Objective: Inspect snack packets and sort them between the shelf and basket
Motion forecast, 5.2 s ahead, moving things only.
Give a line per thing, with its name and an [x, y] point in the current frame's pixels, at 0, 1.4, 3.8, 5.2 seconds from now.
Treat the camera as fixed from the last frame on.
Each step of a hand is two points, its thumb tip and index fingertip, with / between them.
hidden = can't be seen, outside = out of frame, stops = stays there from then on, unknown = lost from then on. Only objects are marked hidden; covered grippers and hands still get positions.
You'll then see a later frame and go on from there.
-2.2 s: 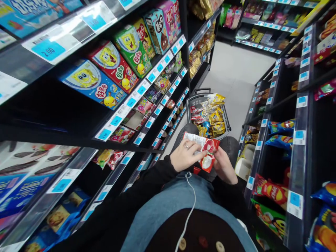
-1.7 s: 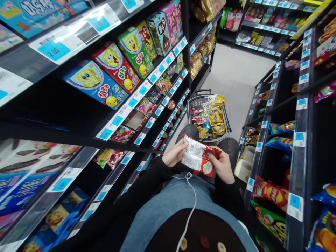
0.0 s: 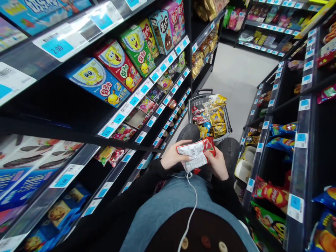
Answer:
red and white snack packet: [196, 153] [200, 160] hidden hidden
left hand: [193, 160]/[193, 143] [192, 146]/[186, 157] [130, 125]/[129, 125] [196, 151]/[195, 141]
right hand: [203, 151]/[203, 146] [207, 158]/[205, 156] [201, 148]/[202, 148] [214, 154]/[219, 137]

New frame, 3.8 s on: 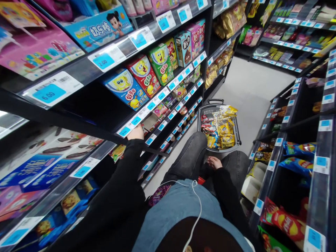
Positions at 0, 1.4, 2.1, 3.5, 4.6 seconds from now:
red and white snack packet: hidden [210, 158] [190, 157] [190, 153] [189, 157]
left hand: [145, 126]/[144, 126] [206, 160]/[206, 150] [187, 158]/[185, 157] [190, 160]/[193, 158] [185, 156]/[184, 155]
right hand: [209, 157]/[209, 157] [225, 166]/[230, 149] [198, 159]/[202, 160] [195, 159]/[192, 158] [196, 159]/[199, 162]

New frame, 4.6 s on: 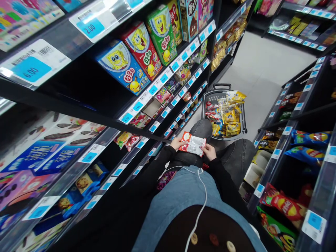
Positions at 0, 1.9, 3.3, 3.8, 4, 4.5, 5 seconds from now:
red and white snack packet: [192, 144] [192, 143] [211, 155] [214, 133] [215, 127] hidden hidden
red and white snack packet: hidden hidden hidden hidden hidden [151, 118] [199, 139]
left hand: [189, 143]/[187, 142] [189, 140]/[189, 137] [201, 148]/[202, 145] unknown
right hand: [200, 147]/[202, 149] [201, 142]/[204, 144] [216, 150]/[214, 147] unknown

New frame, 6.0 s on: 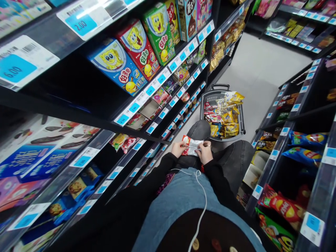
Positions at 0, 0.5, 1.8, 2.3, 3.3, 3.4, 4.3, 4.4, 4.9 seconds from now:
left hand: [188, 148]/[188, 147] [186, 148]/[188, 147] [194, 153]/[193, 148] [194, 151]/[196, 150] [188, 154]/[191, 149] [187, 152]/[189, 147] [182, 145]/[183, 139] [182, 146]/[182, 136] [189, 148]/[188, 146]

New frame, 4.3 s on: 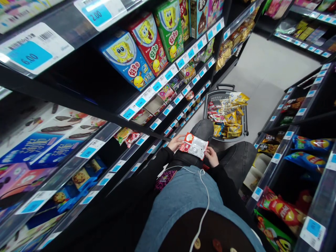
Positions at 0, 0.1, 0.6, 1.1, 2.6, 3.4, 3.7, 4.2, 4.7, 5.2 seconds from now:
red and white snack packet: hidden hidden hidden hidden hidden [198, 141] [196, 143] [193, 148] stops
left hand: [185, 143]/[186, 137] [185, 143]/[185, 134] [192, 146]/[191, 143] [193, 143]/[190, 142] unknown
right hand: [204, 152]/[204, 149] [203, 153]/[206, 146] [204, 149]/[204, 148] [205, 144]/[207, 146] [216, 146]/[215, 145] [214, 146]/[212, 136] [208, 149]/[210, 141] [200, 151]/[203, 149] [198, 152]/[198, 150] [199, 152]/[198, 154]

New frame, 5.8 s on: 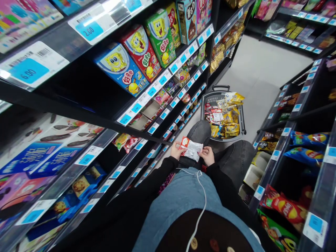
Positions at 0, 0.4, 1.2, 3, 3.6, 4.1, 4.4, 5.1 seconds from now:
red and white snack packet: [191, 149] [192, 147] [190, 148] [218, 122] [215, 116] stops
red and white snack packet: hidden hidden hidden hidden hidden hidden [162, 125] [194, 147]
right hand: [198, 153]/[203, 149] [201, 151]/[203, 147] [199, 154]/[200, 151] [227, 127]/[229, 128] [220, 141]/[221, 142] [220, 141]/[220, 142] [208, 142]/[206, 141] [201, 148]/[201, 139]

